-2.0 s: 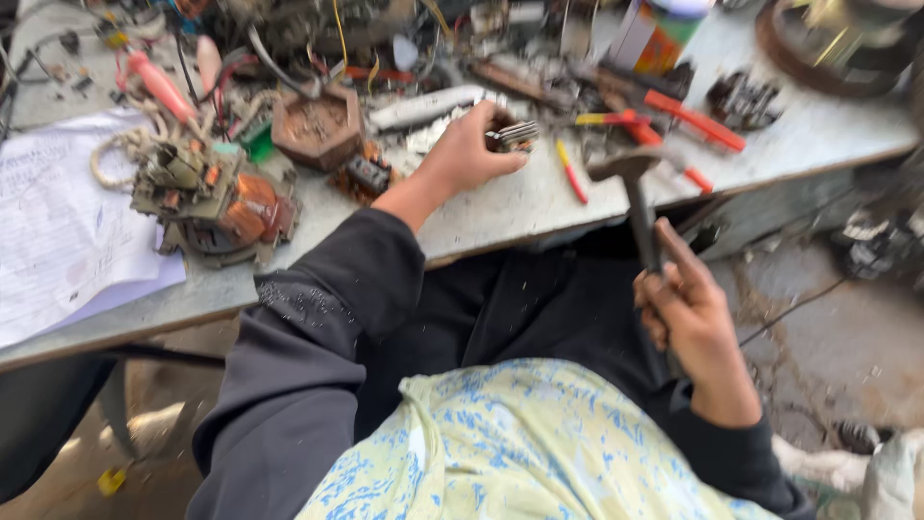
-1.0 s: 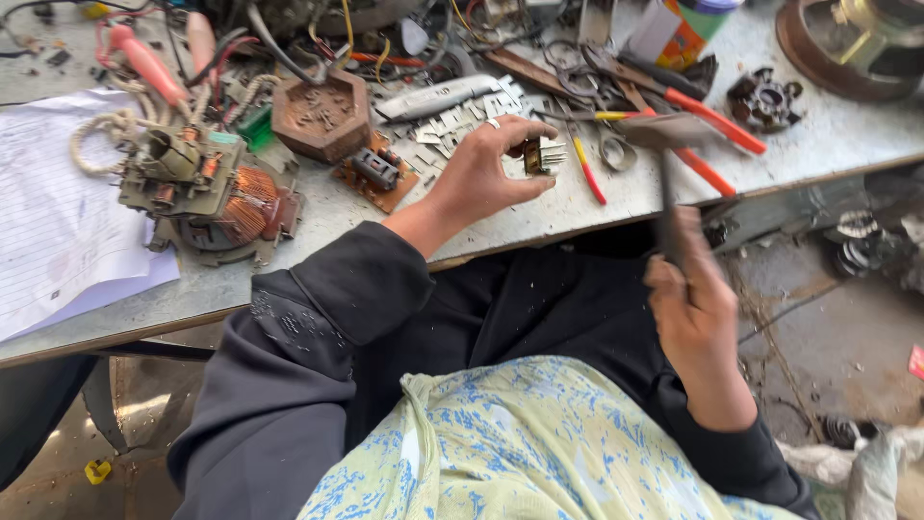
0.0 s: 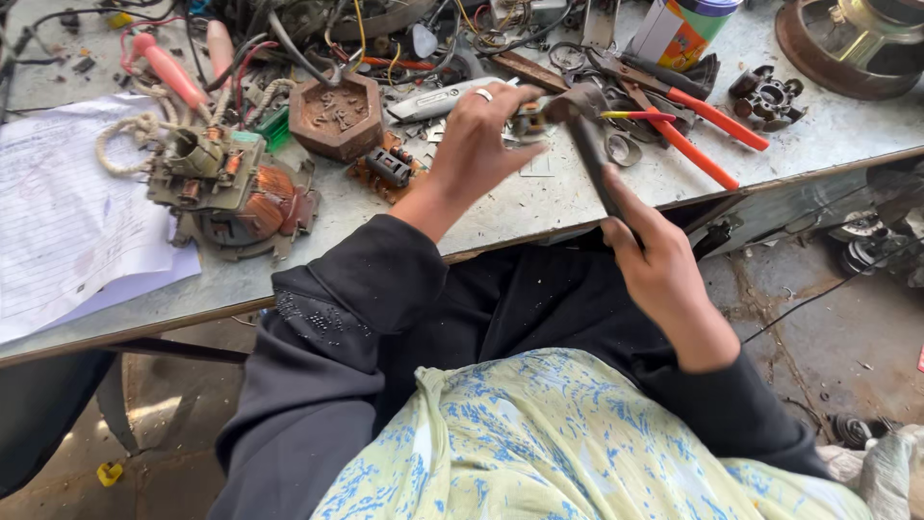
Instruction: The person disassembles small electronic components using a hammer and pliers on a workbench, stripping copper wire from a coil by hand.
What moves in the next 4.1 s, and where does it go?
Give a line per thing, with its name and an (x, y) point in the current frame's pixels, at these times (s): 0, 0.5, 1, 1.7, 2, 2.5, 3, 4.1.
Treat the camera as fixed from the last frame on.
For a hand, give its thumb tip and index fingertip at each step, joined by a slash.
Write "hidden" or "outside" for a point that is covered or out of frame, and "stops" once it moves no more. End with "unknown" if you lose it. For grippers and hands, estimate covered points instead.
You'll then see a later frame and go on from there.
claw hammer with dark handle: (601, 170) (630, 188) (638, 184) (628, 167) (680, 110) (711, 89) stops
small transformer with taped coil: (530, 123) (503, 81) (540, 149) (519, 109) (518, 109) (509, 79) (507, 73) (524, 86)
left hand: (543, 145)/(537, 96) (528, 105)/(516, 37) (555, 186)/(556, 124) (537, 139)/(526, 71) (530, 136)/(537, 81) (531, 111)/(511, 51) (520, 98)/(508, 48) (507, 63)/(510, 59)
right hand: (610, 229)/(616, 175) (635, 250)/(644, 194) (639, 244)/(648, 190) (628, 225)/(642, 170) (682, 158)/(694, 108) (558, 107)/(564, 71) (560, 74)/(565, 43) (547, 94)/(551, 70)

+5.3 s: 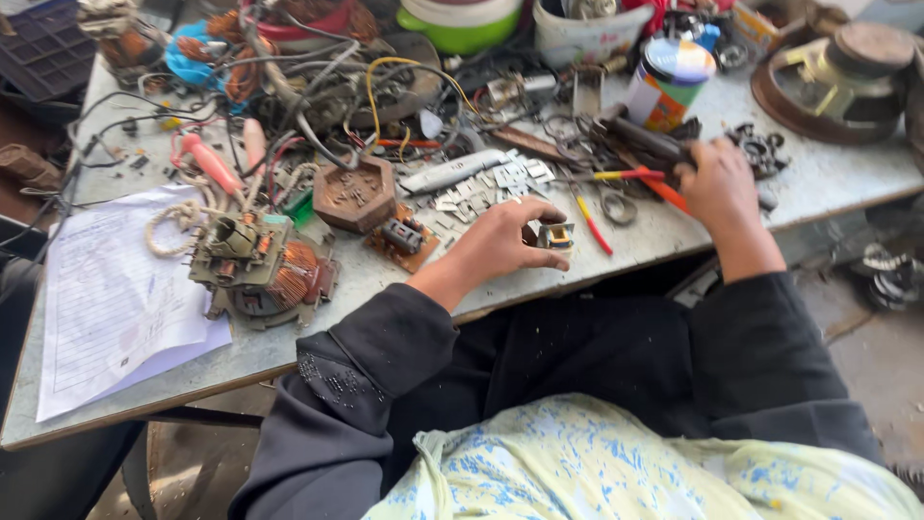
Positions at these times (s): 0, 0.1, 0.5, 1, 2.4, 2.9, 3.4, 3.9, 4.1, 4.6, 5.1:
claw hammer with dark handle: (676, 150) (689, 151) (690, 261) (615, 266) (637, 272) (637, 248) (639, 163) (682, 186) stops
small transformer with taped coil: (556, 237) (554, 241) (548, 242) (549, 237) (549, 228) (538, 227) (528, 211) (515, 182) (497, 162) (480, 136) (528, 97)
left hand: (565, 269)/(561, 220) (563, 275)/(561, 223) (556, 271)/(552, 225) (556, 268)/(552, 219) (560, 248)/(548, 214) (542, 247)/(536, 211) (534, 232)/(525, 192) (529, 204)/(514, 158) (513, 177)/(494, 142) (488, 144)/(479, 117) (466, 130)/(468, 121)
right hand: (678, 168)/(684, 149) (691, 164)/(698, 145) (682, 299)/(705, 237) (626, 309)/(620, 257) (633, 312)/(644, 254) (628, 282)/(634, 233) (645, 197)/(639, 146) (546, 172)/(542, 151) (518, 149)/(515, 141) (498, 147)/(483, 104) (544, 87)/(525, 72)

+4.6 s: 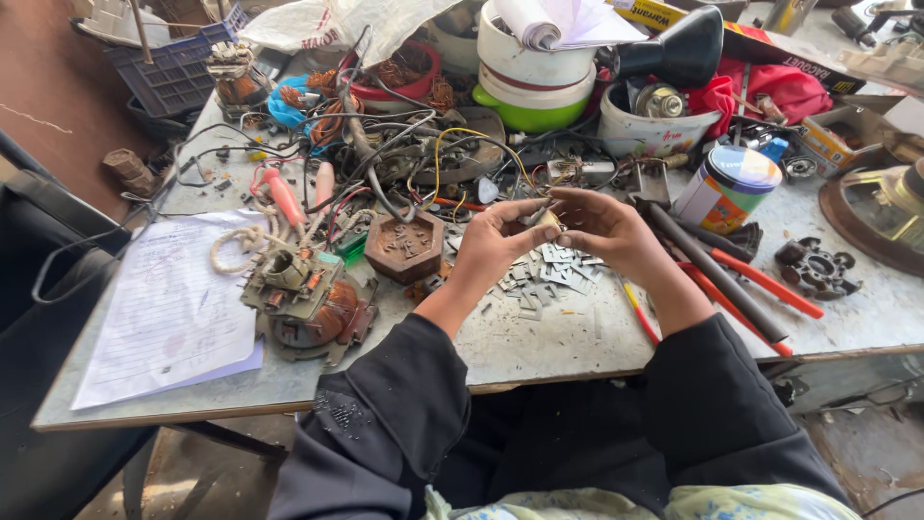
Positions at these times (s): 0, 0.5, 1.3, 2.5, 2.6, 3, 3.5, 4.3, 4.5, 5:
small transformer with taped coil: (546, 221) (602, 194) (658, 183) (692, 517) (699, 516) (708, 509) (549, 418) (540, 375) (534, 364) (563, 430)
pliers with yellow and red handles: (628, 287) (628, 287) (628, 287) (628, 287) (628, 287) (628, 287) (628, 287) (725, 210) (749, 207) (630, 454)
left hand: (554, 231)/(547, 203) (533, 214)/(536, 206) (553, 244)/(549, 223) outside/(717, 517) outside/(724, 516) outside/(697, 467) (544, 429)/(540, 386) (554, 396)/(547, 358) (541, 375)/(538, 343) (602, 429)/(595, 410)
right hand: (562, 235)/(554, 191) (621, 189)/(602, 170) (674, 191)/(664, 165) (705, 516)/(714, 481) (710, 510)/(715, 477) outside/(762, 517) (790, 385)/(795, 366) (707, 233)/(702, 227) (733, 244)/(723, 238) (632, 477)/(629, 451)

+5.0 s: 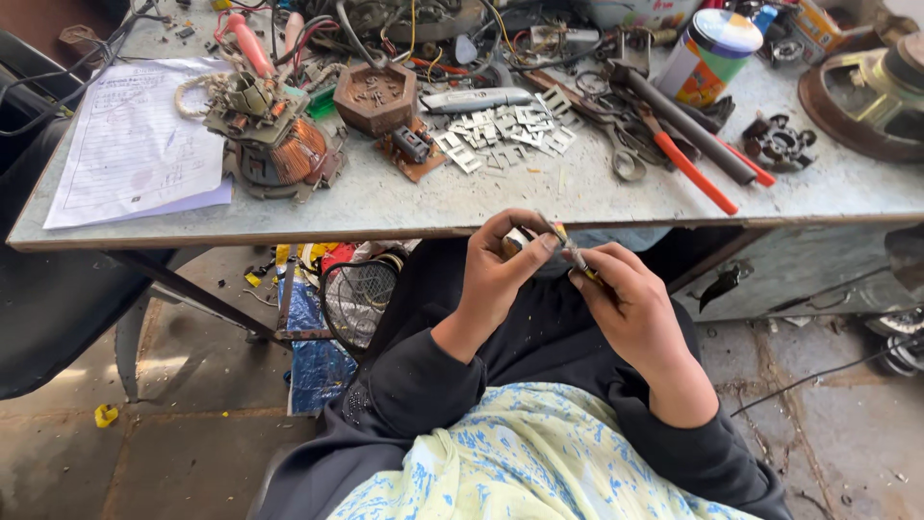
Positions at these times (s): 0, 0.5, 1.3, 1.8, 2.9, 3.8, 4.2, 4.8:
small transformer with taped coil: (520, 241) (524, 256) (551, 237) (554, 254) (474, 207) (521, 240) (522, 254) (503, 252)
pliers with yellow and red handles: (576, 260) (582, 302) (593, 307) (583, 310) (515, 306) (590, 318) (579, 316) (546, 299)
left hand: (553, 238)/(551, 226) (554, 268)/(557, 249) (557, 254)/(553, 219) (549, 262)/(566, 239) (453, 208)/(485, 200) (534, 260)/(519, 221) (532, 264)/(532, 237) (510, 271)/(505, 238)
right hand: (577, 283)/(577, 261) (570, 343)/(549, 281) (600, 357)/(567, 323) (570, 329)/(572, 298) (519, 363)/(535, 281) (628, 408)/(552, 369) (611, 389)/(564, 361) (548, 337)/(548, 302)

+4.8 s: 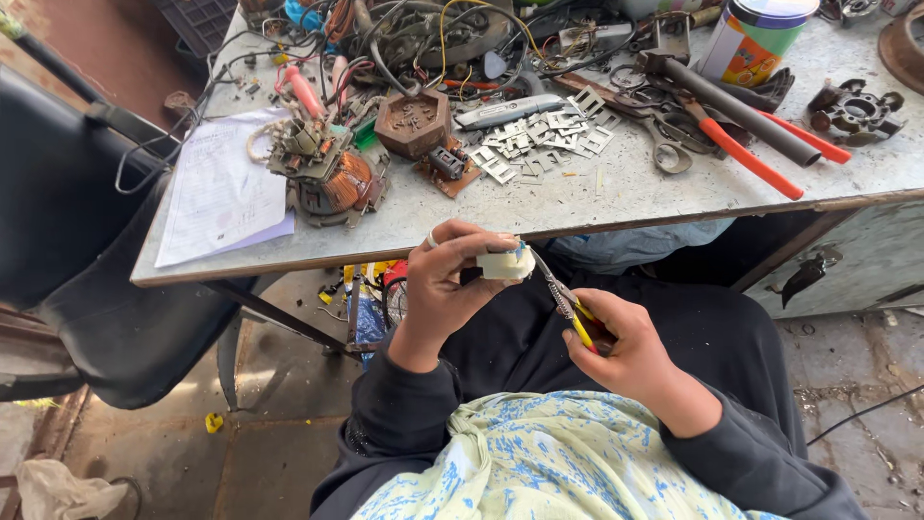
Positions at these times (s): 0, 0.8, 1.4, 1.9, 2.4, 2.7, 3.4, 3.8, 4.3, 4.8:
small transformer with taped coil: (505, 260) (506, 251) (506, 278) (511, 273) (525, 251) (570, 187) (590, 166) (591, 165) (612, 143) (604, 98)
pliers with yellow and red handles: (564, 302) (578, 288) (567, 315) (567, 319) (577, 299) (601, 243) (609, 231) (612, 232) (731, 195) (659, 215)
left hand: (514, 278)/(506, 246) (501, 262)/(496, 232) (500, 298)/(502, 254) (486, 264)/(513, 249) (501, 247)/(521, 229) (571, 212)/(568, 166) (568, 145)/(588, 148) (582, 126)/(578, 133) (631, 154)/(609, 140) (614, 95)/(604, 94)
right hand: (568, 340)/(566, 305) (586, 327)/(586, 255) (580, 345)/(559, 301) (591, 378)/(557, 359) (595, 350)/(562, 323) (604, 297)/(580, 274) (607, 271)/(616, 236) (611, 276)/(636, 234) (703, 236)/(736, 201) (661, 266)/(687, 215)

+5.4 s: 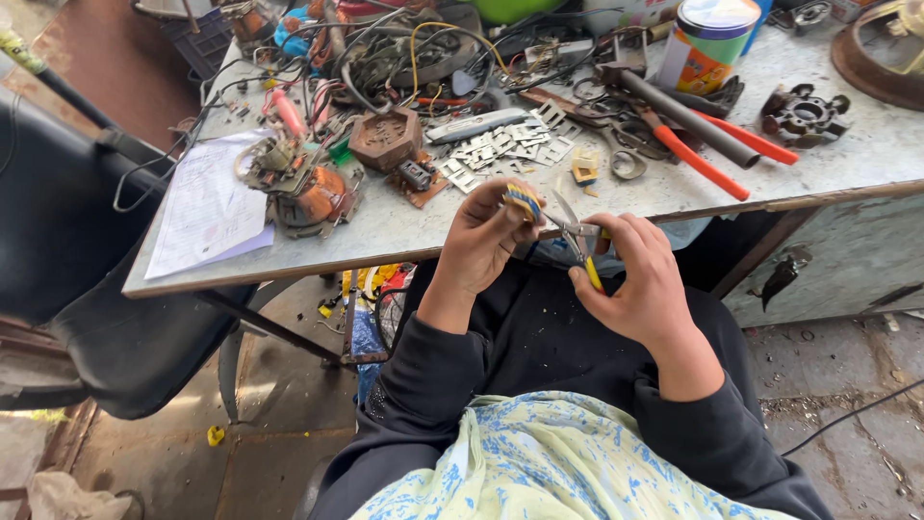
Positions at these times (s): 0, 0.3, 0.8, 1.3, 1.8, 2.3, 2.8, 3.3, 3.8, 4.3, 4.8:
small transformer with taped coil: (523, 204) (525, 238) (505, 241) (525, 214) (511, 207) (529, 222) (515, 216) (497, 235) (505, 262) (475, 217) (486, 219)
pliers with yellow and red handles: (580, 240) (559, 265) (561, 282) (561, 251) (570, 224) (546, 255) (554, 250) (546, 237) (537, 266) (518, 260) (524, 247)
left hand: (510, 206)/(522, 190) (516, 249)/(517, 229) (491, 237)/(504, 219) (503, 215)/(521, 188) (485, 205)/(513, 179) (534, 243)/(525, 195) (495, 219)/(514, 183) (492, 232)/(505, 214) (539, 273)/(529, 260) (472, 233)/(471, 180) (488, 241)/(477, 193)
right hand: (577, 272)/(589, 222) (561, 302)/(564, 247) (574, 332)/(548, 318) (553, 283)/(569, 245) (545, 289)/(570, 232) (525, 337)/(572, 282) (529, 301)/(583, 269) (565, 270)/(568, 263) (590, 316)/(533, 310) (526, 315)/(506, 277) (527, 299)/(520, 258)

